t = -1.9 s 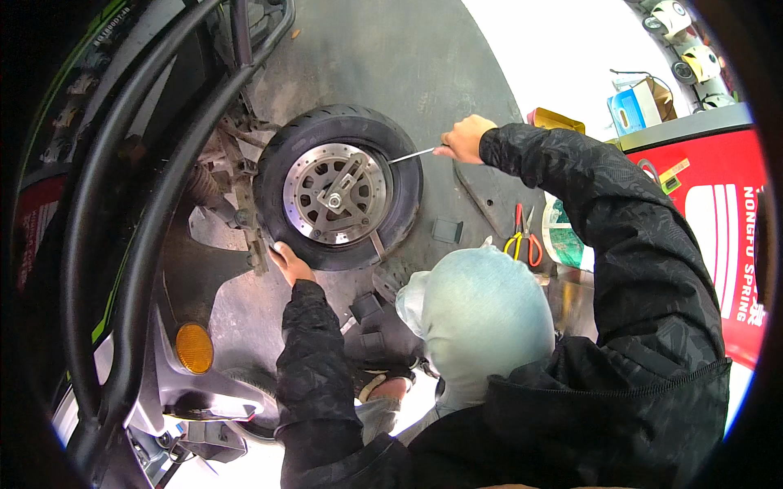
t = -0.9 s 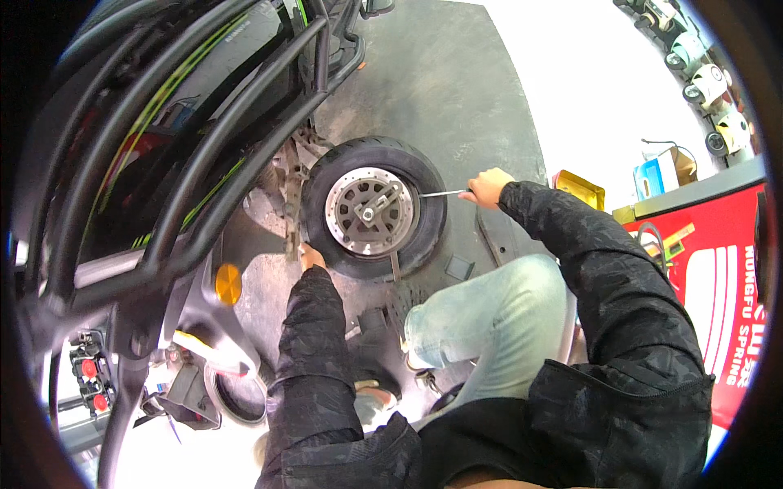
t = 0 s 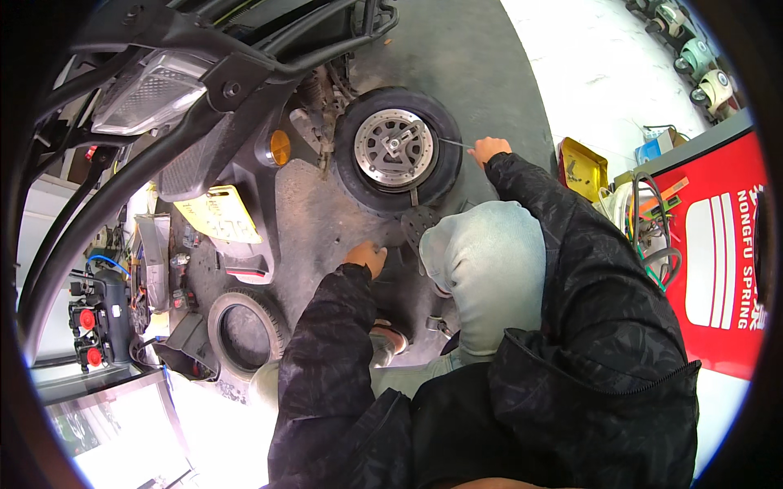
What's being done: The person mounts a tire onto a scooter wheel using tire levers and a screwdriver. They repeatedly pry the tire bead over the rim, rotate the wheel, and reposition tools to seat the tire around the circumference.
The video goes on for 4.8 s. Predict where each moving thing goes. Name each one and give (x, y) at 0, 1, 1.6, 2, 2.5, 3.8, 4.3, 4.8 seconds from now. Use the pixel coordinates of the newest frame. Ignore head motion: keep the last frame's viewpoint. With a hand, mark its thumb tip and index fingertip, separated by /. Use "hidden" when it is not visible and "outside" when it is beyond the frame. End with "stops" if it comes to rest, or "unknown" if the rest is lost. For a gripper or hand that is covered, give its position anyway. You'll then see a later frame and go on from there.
scooter wheel with black tire and brake disc: (396, 150) (395, 154) (394, 159) (394, 162) (394, 162) (396, 162) (402, 163) (404, 165)
blue-handled screwdriver: (471, 148) (474, 150) (474, 151) (479, 152) (474, 153) (478, 151) (444, 171) (436, 167)
left hand: (383, 250)/(374, 248) (333, 183)/(329, 204) (332, 193)/(327, 206) (338, 191)/(333, 202) (384, 186)/(382, 189) (439, 116)/(419, 99) stops
right hand: (468, 152)/(483, 153) (473, 147)/(493, 153) (471, 148)/(490, 153) (474, 155)/(493, 159) (472, 151)/(493, 153) (476, 152)/(501, 162) (443, 169)/(448, 188) (434, 160)/(432, 178)

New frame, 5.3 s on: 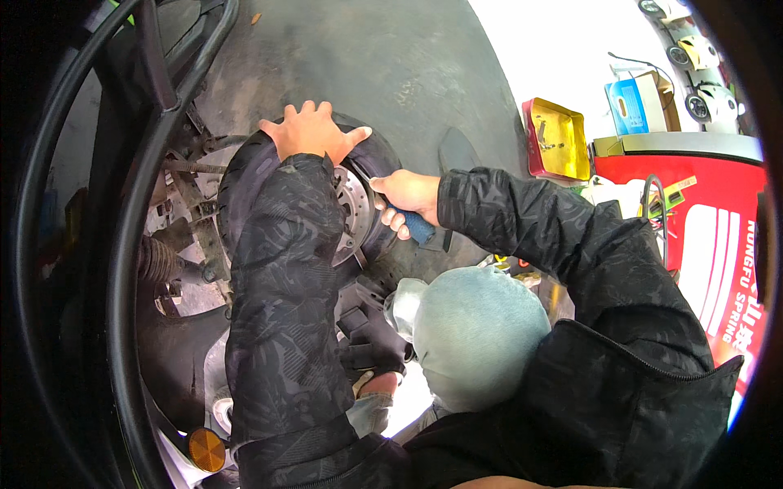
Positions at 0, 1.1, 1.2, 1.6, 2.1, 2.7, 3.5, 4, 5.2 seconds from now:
scooter wheel with black tire and brake disc: (333, 205) (323, 201) (321, 202) (312, 208) stops
blue-handled screwdriver: (387, 202) (403, 133) (403, 136) (392, 133) (395, 122) (397, 124) (399, 130) (398, 142) (402, 165)
left hand: (361, 133)/(321, 113) (360, 132)/(325, 113) (357, 127)/(328, 103) (269, 304)/(280, 297) (248, 284)/(270, 286) (249, 284)/(271, 284) (331, 356)/(324, 354) (327, 349)/(320, 343) (321, 345)/(308, 341)
right hand: (372, 185)/(382, 206) (382, 143)/(407, 150) (390, 154)/(418, 152) (387, 142)/(411, 124) (392, 132)/(414, 112) (400, 129)/(411, 117) (400, 134)/(410, 127) (399, 145)/(411, 140) (406, 173)/(400, 143)

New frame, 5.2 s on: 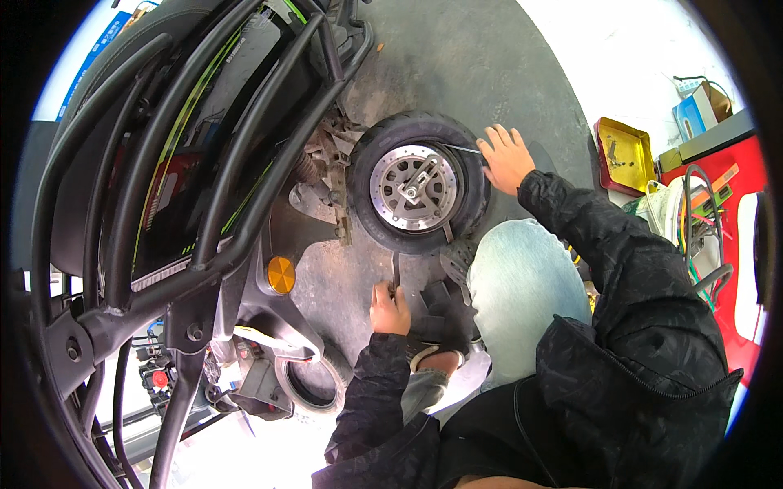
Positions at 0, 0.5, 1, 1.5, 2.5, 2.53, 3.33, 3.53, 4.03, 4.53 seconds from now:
blue-handled screwdriver: (482, 153) (489, 157) (489, 157) (489, 157) (489, 157) (489, 157) (466, 169) (465, 166) (482, 129) (488, 137)
flat steel tire lever: (395, 284) (431, 158) (468, 185) (462, 187) (461, 179) (461, 179) (458, 170) (454, 166) (455, 167) (449, 164)
left hand: (400, 290)/(391, 284) (432, 158)/(427, 158) (395, 154)/(372, 131) (397, 161)/(374, 131) (397, 159)/(376, 132) (398, 159)/(376, 132) (481, 181)/(466, 165) (488, 167)/(470, 157) (498, 125)/(489, 124) (501, 132)/(497, 133)
right hand: (487, 162)/(482, 138) (459, 191)/(462, 209) (482, 195)/(491, 215) (472, 193)/(482, 215) (467, 179)/(477, 206) (468, 178)/(478, 205) (474, 170)/(484, 196) (475, 168)/(477, 196) (480, 179)/(475, 184) (487, 191)/(476, 189)

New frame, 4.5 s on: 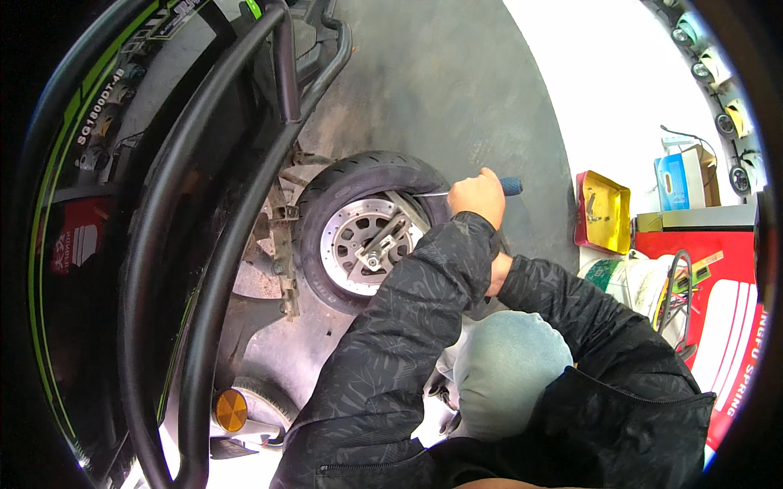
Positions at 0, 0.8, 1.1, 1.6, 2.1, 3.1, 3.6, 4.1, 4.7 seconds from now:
blue-handled screwdriver: (470, 191) (471, 144) (453, 141) (410, 159) (535, 224) stops
flat steel tire lever: (420, 222) (453, 180) (440, 170) (410, 137) (413, 138) (404, 130) (406, 128) (403, 137) (402, 138)
left hand: (486, 186)/(481, 187) (466, 171)/(465, 176) (443, 155)/(447, 166) (420, 130)/(427, 146) (404, 119)/(417, 142) (405, 154)/(390, 150) (406, 153)/(390, 147) (385, 275)/(365, 277) (327, 288)/(319, 293)
right hand: (461, 260)/(449, 255) (428, 173)/(428, 169) (421, 156)/(416, 160) (409, 89)/(418, 96) (409, 93)/(429, 99) (420, 92)/(431, 108) (526, 123)/(541, 115) (380, 122)/(407, 117) (389, 123)/(409, 117)

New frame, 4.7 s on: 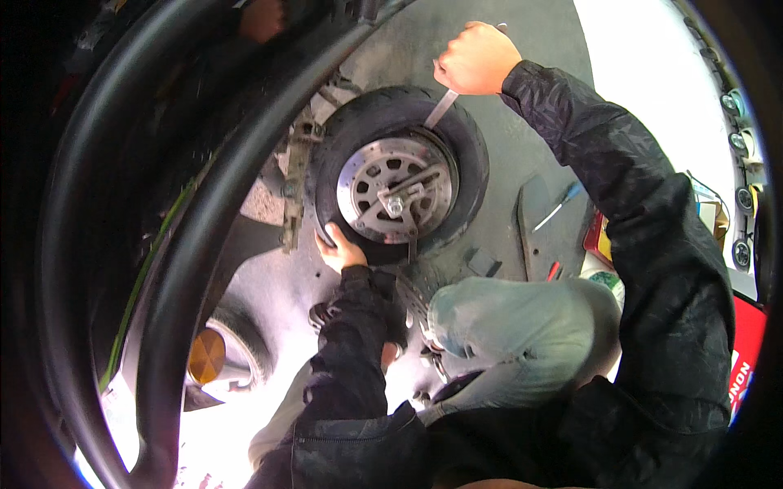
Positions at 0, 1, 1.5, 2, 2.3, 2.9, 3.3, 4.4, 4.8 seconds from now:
flat steel tire lever: (455, 88) (475, 100) (472, 92) (473, 92) (476, 93) (476, 94) (471, 89) (466, 114) (472, 127)
flat steel tire lever: (412, 252) (412, 252) (412, 252) (412, 252) (412, 252) (411, 280) (407, 271) stops
left hand: (328, 226)/(317, 230) (344, 220)/(327, 229) (415, 307)/(408, 297) (420, 307)/(411, 294) (418, 299)/(410, 291) (420, 299)/(409, 288) (412, 281)/(397, 283) (418, 270)/(395, 252) (416, 279)/(391, 257)
right hand: (446, 69)/(468, 70) (461, 109)/(490, 96) (454, 107)/(486, 86) (456, 105)/(472, 86) (453, 105)/(472, 93) (443, 107)/(472, 99) (409, 112)/(436, 97) (453, 127)/(424, 90) (462, 137)/(432, 101)

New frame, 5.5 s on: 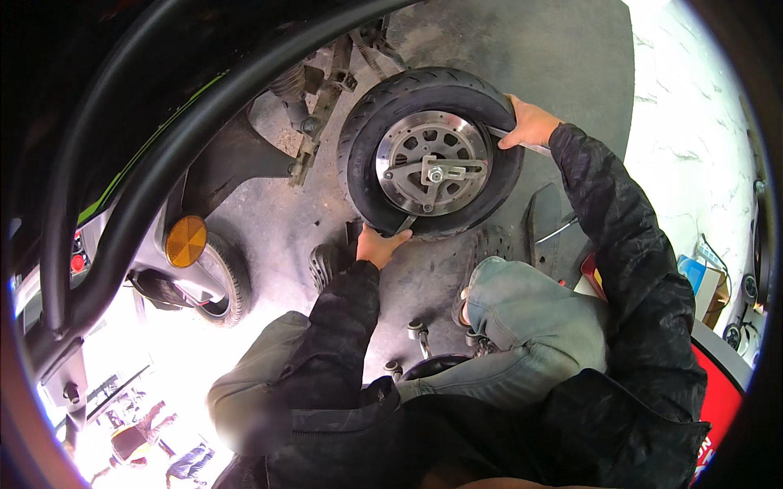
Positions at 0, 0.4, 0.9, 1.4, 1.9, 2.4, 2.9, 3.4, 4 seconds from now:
scooter wheel with black tire and brake disc: (432, 155) (430, 157) (431, 158) (429, 155) (427, 153) (440, 155) (460, 161) (425, 148) (421, 150)
flat steel tire lever: (522, 142) (525, 143) (528, 143) (525, 142) (504, 137) (483, 134) (532, 143) (524, 135) (514, 115)
left hand: (409, 233)/(382, 217) (405, 224)/(368, 216) (398, 214)/(365, 214) (328, 176)/(327, 174) (317, 150)/(330, 155) (366, 173)/(350, 169) (499, 122)/(498, 93) (487, 89)/(456, 92) (464, 83)/(449, 90)
right hand: (504, 142)/(505, 99) (503, 139)/(507, 103) (503, 144)/(501, 108) (500, 140)/(503, 99) (491, 137)/(500, 91) (481, 127)/(484, 84) (536, 159)/(555, 153) (541, 122)/(552, 141) (538, 97)/(555, 112)

